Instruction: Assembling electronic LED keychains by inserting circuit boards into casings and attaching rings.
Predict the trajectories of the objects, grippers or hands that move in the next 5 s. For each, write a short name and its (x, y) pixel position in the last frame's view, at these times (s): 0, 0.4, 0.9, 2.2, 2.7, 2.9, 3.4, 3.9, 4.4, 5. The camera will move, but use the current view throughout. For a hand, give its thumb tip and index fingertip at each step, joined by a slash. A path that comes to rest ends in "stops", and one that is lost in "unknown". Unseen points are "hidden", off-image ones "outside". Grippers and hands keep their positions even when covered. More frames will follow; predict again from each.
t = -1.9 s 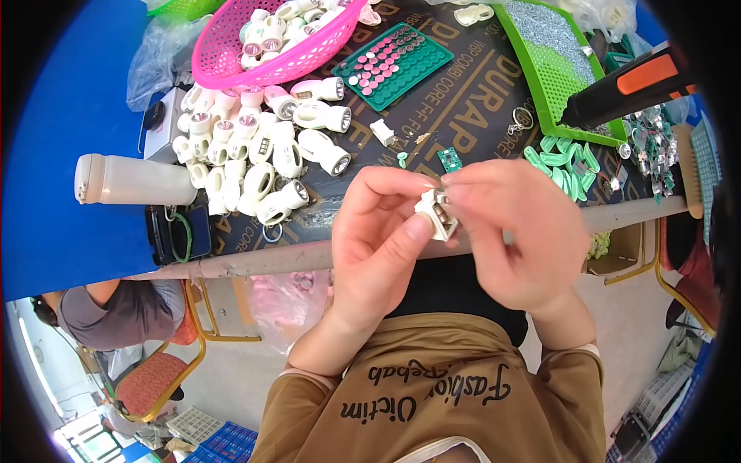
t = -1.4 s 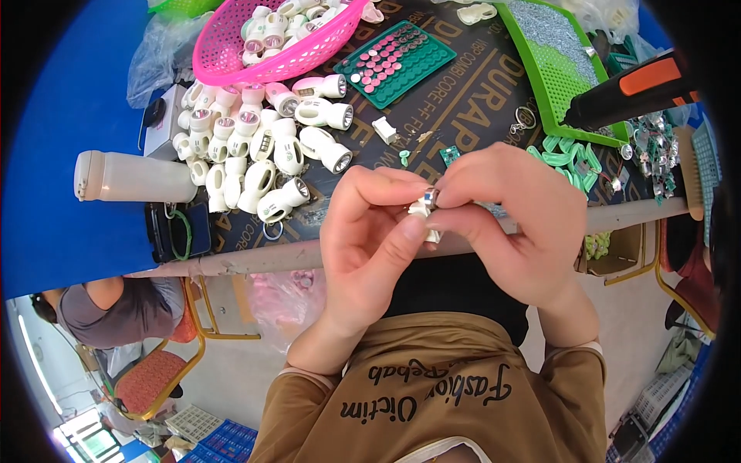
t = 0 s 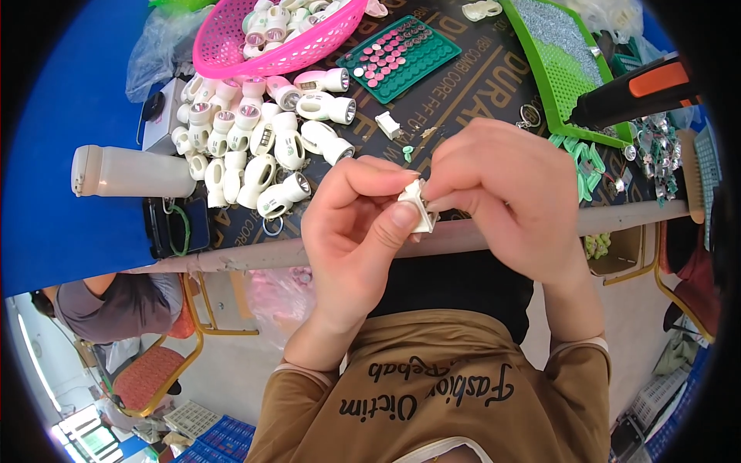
white plastic battery holder: (417, 206) (410, 206) (422, 206) (448, 213) (446, 225) (450, 222) (445, 215) (448, 216) (435, 204) (439, 223)
green circuit board with wired LED reflector: hidden hidden hidden (485, 194) (467, 224) (465, 219) (457, 217) (460, 215) (441, 207) (447, 240)
left hand: (412, 209)/(407, 183) (411, 217)/(401, 189) (417, 210)/(410, 188) (445, 232)/(429, 170) (442, 233)/(402, 163) (437, 231)/(415, 168) (429, 231)/(425, 174) (440, 230)/(417, 167) (445, 226)/(400, 159) (439, 250)/(281, 161)
right hand: (453, 190)/(451, 188) (419, 198)/(413, 155) (428, 203)/(419, 179) (504, 208)/(505, 181) (493, 218)/(490, 198) (488, 210)/(486, 200) (493, 209)/(484, 207) (500, 200)/(492, 199) (486, 204)/(476, 200) (466, 260)/(462, 206)

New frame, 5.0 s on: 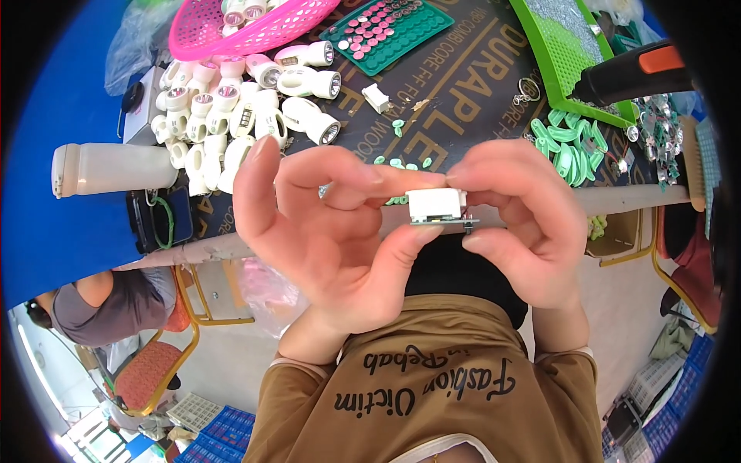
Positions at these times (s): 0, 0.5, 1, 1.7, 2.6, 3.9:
white plastic battery holder: (435, 204) (428, 262) (429, 283) (440, 263) (461, 213) (406, 209)
green circuit board with wired LED reflector: (445, 222) (441, 274) (439, 294) (435, 251) (466, 198) (411, 190)
left hand: (436, 234)/(248, 138) (414, 254)/(259, 370) (443, 291)/(348, 413) (415, 323)/(428, 383) (459, 230)/(394, 172) (409, 220)/(350, 187)
right hand: (466, 244)/(460, 184) (453, 255)/(451, 235) (457, 271)/(456, 253) (459, 241)/(446, 253) (473, 224)/(475, 171) (436, 195)/(434, 184)

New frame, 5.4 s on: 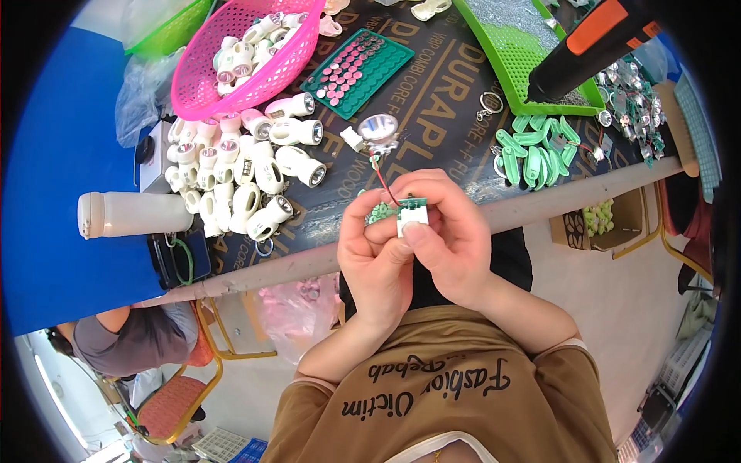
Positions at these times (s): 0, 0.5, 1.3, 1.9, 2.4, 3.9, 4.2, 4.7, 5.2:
white plastic battery holder: (413, 220) (429, 212) (426, 226) (431, 206) (423, 201) (429, 217) (429, 218) (433, 230) (424, 236)
green circuit board with wired LED reflector: (410, 205) (424, 198) (415, 214) (421, 195) (406, 186) (418, 205) (417, 205) (416, 230) (413, 231)
left hand: (409, 235)/(371, 194) (366, 211)/(365, 169) (400, 240)/(368, 168) (405, 213)/(408, 182) (399, 206)/(392, 168) (393, 230)/(407, 191) (393, 229)/(408, 189) (407, 245)/(420, 206) (428, 254)/(416, 224)
right hand: (410, 230)/(402, 198) (429, 219)/(408, 184) (435, 220)/(415, 191) (445, 198)/(426, 175) (430, 214)/(431, 188) (429, 241)/(444, 200) (430, 238)/(444, 201) (424, 248)/(431, 202) (425, 238)/(419, 213)

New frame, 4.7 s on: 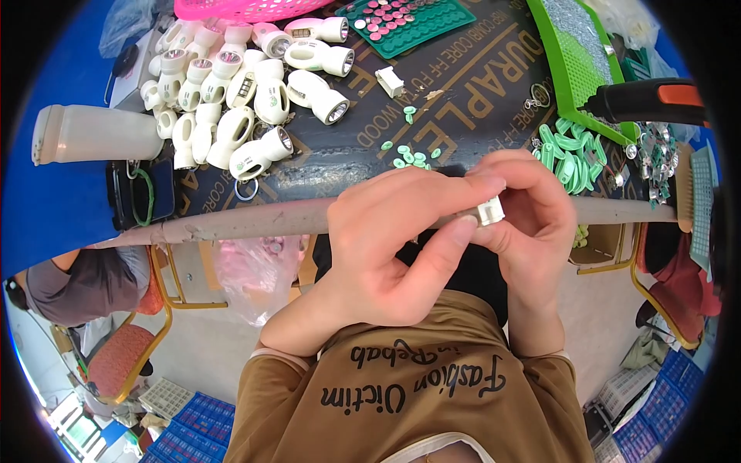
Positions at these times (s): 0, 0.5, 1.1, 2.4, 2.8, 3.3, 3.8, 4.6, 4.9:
white plastic battery holder: (489, 211) (470, 214) (467, 216) (502, 182) (497, 180) (480, 159) stops
green circuit board with wired LED reflector: (469, 205) (458, 205) (462, 205) (502, 167) (498, 165) (482, 146) stops
left hand: (455, 221)/(485, 179) (469, 236)/(469, 198) (468, 235)/(465, 202) (442, 205)/(439, 154) (442, 195)/(435, 142) (409, 147)/(403, 115) stops
right hand: (469, 228)/(490, 177) (464, 215)/(473, 186) (467, 215)/(469, 193) (486, 202)/(505, 151) (482, 200)/(501, 147) (471, 173)/(480, 135) stops

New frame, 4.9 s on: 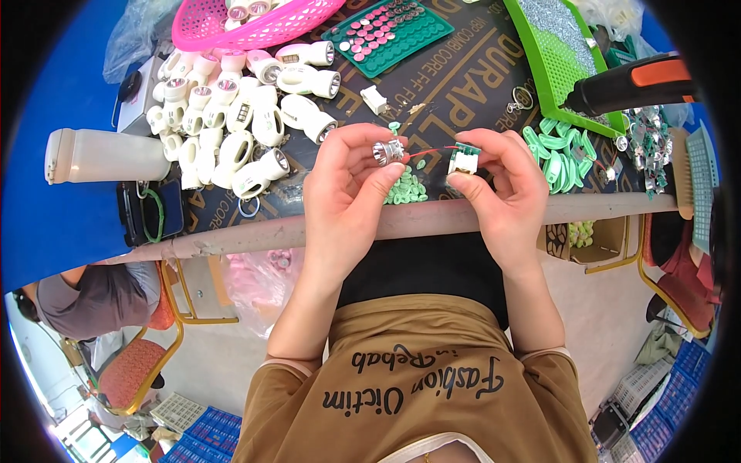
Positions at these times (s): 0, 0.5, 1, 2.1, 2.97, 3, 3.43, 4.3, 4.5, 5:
white plastic battery holder: (463, 162) (461, 178) (457, 175) (506, 177) (376, 172) (374, 170) (360, 157) (388, 164) stops
green circuit board with wired LED reflector: (467, 149) (455, 162) (433, 170) (459, 77) (479, 76) stops
right hand: (455, 177)/(463, 144) (459, 192)/(466, 144) (465, 192)/(469, 160) (509, 193)/(523, 162) (640, 128)/(646, 124) (639, 126)/(646, 125) (670, 101)/(666, 97) (667, 114)/(665, 118) (678, 114)/(672, 112) (666, 104)/(665, 100)

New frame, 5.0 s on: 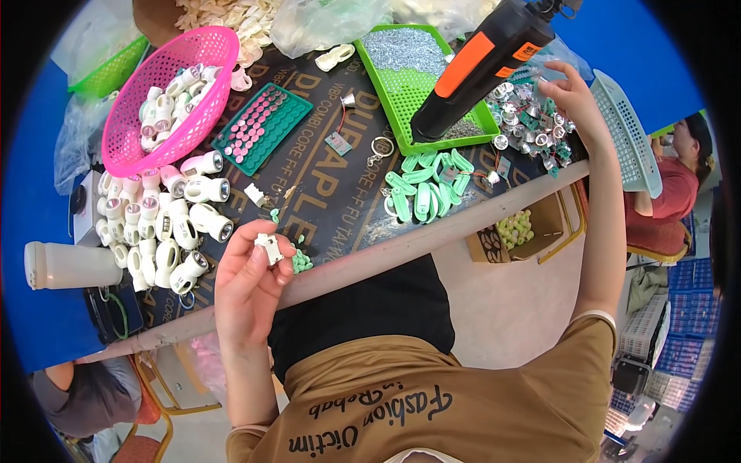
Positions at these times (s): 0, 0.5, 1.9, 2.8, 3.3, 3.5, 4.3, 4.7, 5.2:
white plastic battery holder: (268, 246) (271, 244) (276, 264) stops
green circuit board with wired LED reflector: hidden (586, 97) (289, 268) (293, 267) (291, 267) (291, 266) (288, 263) (287, 266) (293, 273)
right hand: (545, 76)/(545, 73) (571, 61)/(560, 46) (303, 258)/(282, 239) (303, 261)/(294, 243) unknown

